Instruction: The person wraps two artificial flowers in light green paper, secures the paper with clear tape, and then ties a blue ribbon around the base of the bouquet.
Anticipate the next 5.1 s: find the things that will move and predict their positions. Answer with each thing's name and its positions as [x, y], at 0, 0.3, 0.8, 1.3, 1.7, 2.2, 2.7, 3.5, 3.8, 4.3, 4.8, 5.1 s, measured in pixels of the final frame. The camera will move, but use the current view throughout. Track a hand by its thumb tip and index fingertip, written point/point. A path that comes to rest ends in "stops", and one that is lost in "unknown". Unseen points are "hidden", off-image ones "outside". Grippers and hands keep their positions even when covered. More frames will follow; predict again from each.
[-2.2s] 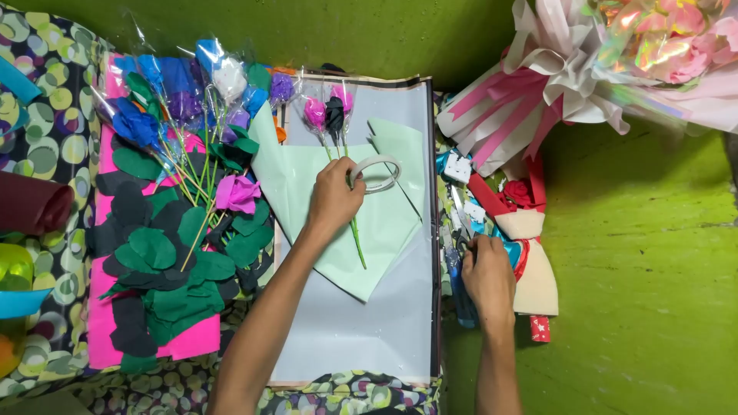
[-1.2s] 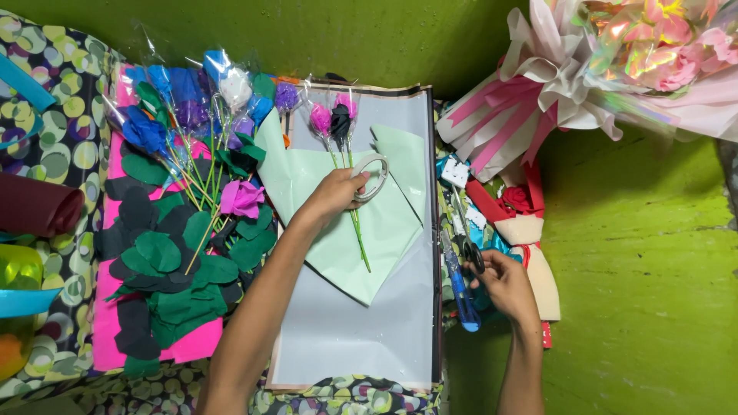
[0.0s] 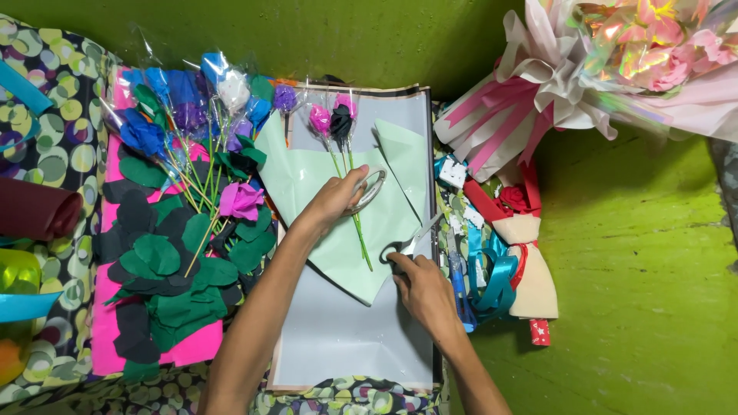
roll of clear tape: [366, 190] [367, 191] [367, 189] [370, 183] [370, 185] [370, 186] [370, 186] [349, 168] [340, 169] [360, 181] [372, 181] [369, 187]
black-handled scissors: [409, 243] [427, 247] [440, 255] [412, 254] [387, 238] [388, 235] [392, 233] [389, 233] [417, 227] [416, 216] stops
left hand: [366, 171]/[351, 207] [369, 170]/[353, 207] [368, 171]/[353, 202] [374, 164]/[370, 187] [374, 165]/[375, 187] [377, 165]/[368, 194] [377, 165]/[360, 194] [349, 136]/[333, 181] [326, 141]/[314, 188] [341, 146]/[332, 193] [347, 183]/[375, 179] [359, 217]/[370, 174]
right hand: [397, 279]/[390, 259] [421, 272]/[420, 271] [441, 275]/[451, 283] [410, 284]/[430, 279] [389, 265]/[409, 262] [389, 261]/[406, 256] [394, 252]/[406, 252] [391, 257]/[404, 259] [422, 249]/[433, 241] [395, 192]/[413, 164] [388, 179]/[386, 185] [384, 188]/[379, 195]

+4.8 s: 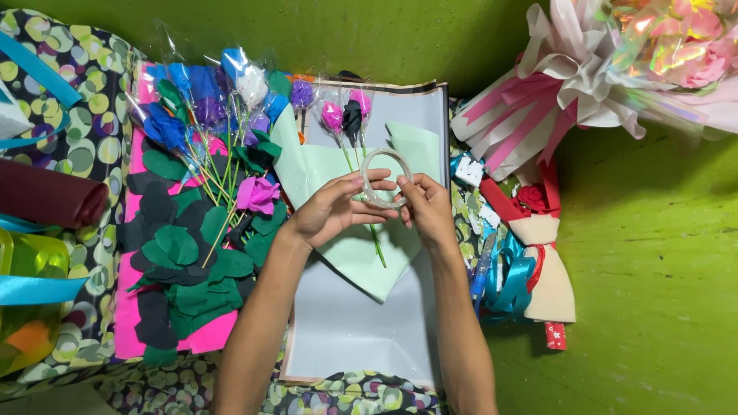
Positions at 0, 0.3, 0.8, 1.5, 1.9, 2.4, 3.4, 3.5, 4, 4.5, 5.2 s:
roll of clear tape: [385, 179] [383, 184] [376, 186] [375, 194] [377, 199] [381, 209] [443, 225] [446, 224] [457, 224] [438, 197] [415, 194]
left hand: [361, 181]/[389, 176] [372, 215]/[384, 171] [383, 204]/[396, 189] [378, 205]/[376, 190] [372, 205]/[374, 199] [364, 206]/[367, 206] [362, 212]/[362, 194] [360, 216]/[366, 220] [377, 232]/[375, 220] [359, 202]/[360, 194] [346, 201]/[340, 202]
right hand: [402, 177]/[400, 183] [397, 185]/[392, 193] [394, 192]/[375, 204] [375, 222]/[370, 219] [376, 231]/[371, 226] [377, 237]/[376, 234] [487, 229]/[465, 235] [490, 226]/[467, 230] [519, 225]/[479, 209] [447, 220]/[455, 183] [380, 202]/[422, 186]

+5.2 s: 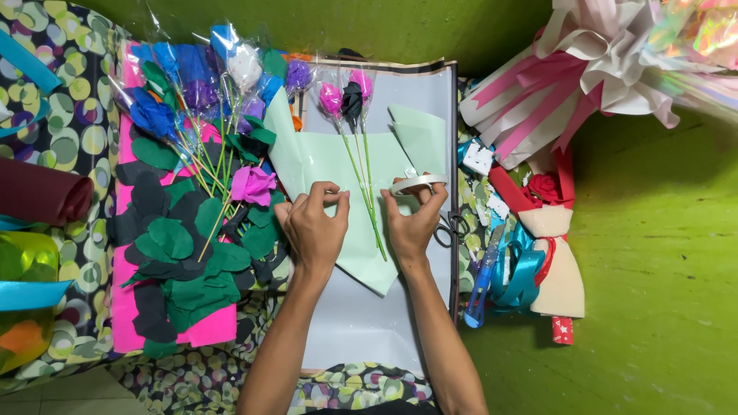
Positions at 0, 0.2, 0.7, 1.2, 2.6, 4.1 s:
left hand: [344, 193]/[336, 194] [342, 199]/[337, 203] [337, 204]/[330, 198] [369, 220]/[369, 204] [371, 235]/[370, 198] [372, 222]/[368, 199]
right hand: [381, 192]/[425, 176] [381, 193]/[419, 175] [379, 197]/[412, 170] [377, 197]/[412, 170] [379, 199]/[384, 191] [395, 201]/[395, 191]

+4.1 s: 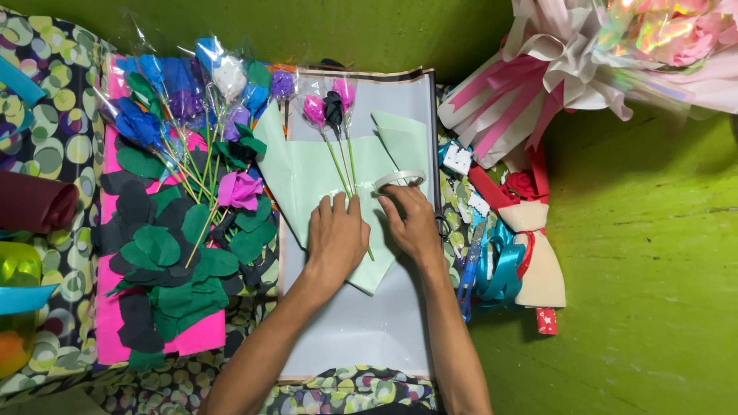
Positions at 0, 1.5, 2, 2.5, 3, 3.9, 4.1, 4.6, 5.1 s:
roll of clear tape: [399, 181] [383, 179] [381, 175] [385, 175] [388, 175] [388, 171] [386, 171] [404, 174] [375, 171]
black-handled scissors: [438, 219] [438, 219] [438, 219] [423, 217] [398, 242] [391, 237] [410, 236] [416, 231] [428, 220]
left hand: [359, 220]/[354, 197] [365, 172]/[365, 172] [362, 172]/[360, 169] [364, 171]/[360, 169] [370, 174]/[362, 168] [368, 170]/[365, 167] [367, 169]/[363, 168] [387, 171]/[384, 171] [356, 168]/[356, 168]
right hand: [380, 198]/[379, 189] [384, 219]/[384, 210] [380, 226]/[383, 210] [430, 237]/[438, 229] [401, 271]/[418, 274] [395, 262]/[410, 268] [408, 259]/[423, 266] [418, 255]/[430, 256] [425, 212]/[442, 191]

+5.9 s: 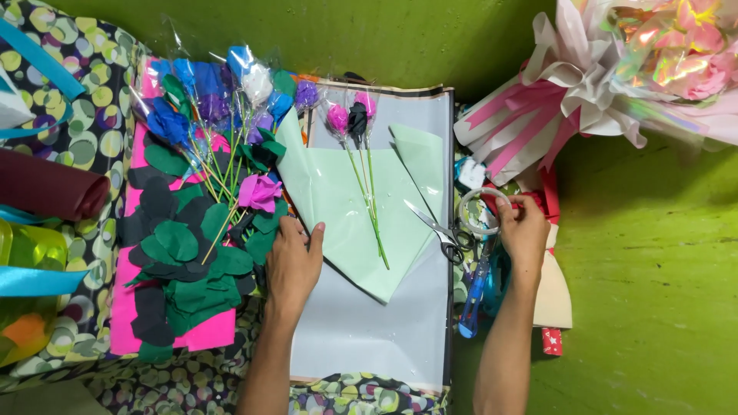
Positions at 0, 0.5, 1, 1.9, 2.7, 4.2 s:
black-handled scissors: [443, 234] [436, 226] [447, 232] [478, 245] stops
light green wrapping paper: [368, 213] [371, 209] [374, 214] [369, 215] [369, 213] [394, 198]
bunch of pink and black artificial flowers: [360, 156] [363, 153] [367, 155] [347, 159] [364, 156] [379, 141]
left hand: [318, 224]/[300, 231] [349, 216]/[314, 205] [330, 213]/[302, 206] [326, 226]/[316, 224] [318, 221]/[308, 213] [391, 231]/[376, 203]
right hand: [500, 201]/[506, 202] [428, 228]/[432, 217] [445, 237]/[451, 222] [410, 223]/[435, 210] [392, 229]/[410, 219] [399, 233]/[450, 209]

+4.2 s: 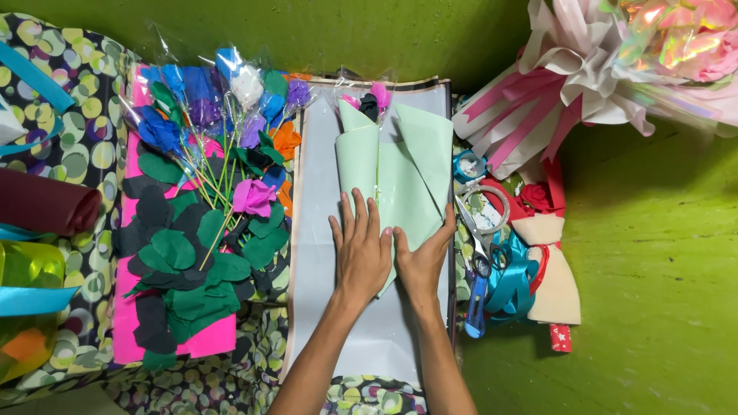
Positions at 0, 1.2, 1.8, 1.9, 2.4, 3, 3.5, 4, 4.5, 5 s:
light green wrapping paper: [392, 196] [393, 193] [396, 198] [397, 198] [398, 200] [402, 203] [404, 206] [399, 207] [405, 206] [405, 204]
left hand: [389, 230]/[373, 202] [380, 211]/[385, 187] [380, 210]/[395, 192] [378, 210]/[394, 193] [383, 209]/[377, 183] [395, 215]/[391, 209] [415, 237]/[400, 213] stops
right hand: [398, 232]/[449, 206] [370, 267]/[379, 257] [374, 269]/[379, 260] [374, 268]/[379, 259] [372, 266]/[378, 248] [444, 229]/[455, 229] [441, 233]/[448, 235] [433, 240]/[436, 239] [433, 177]/[463, 159] [435, 160]/[455, 156]

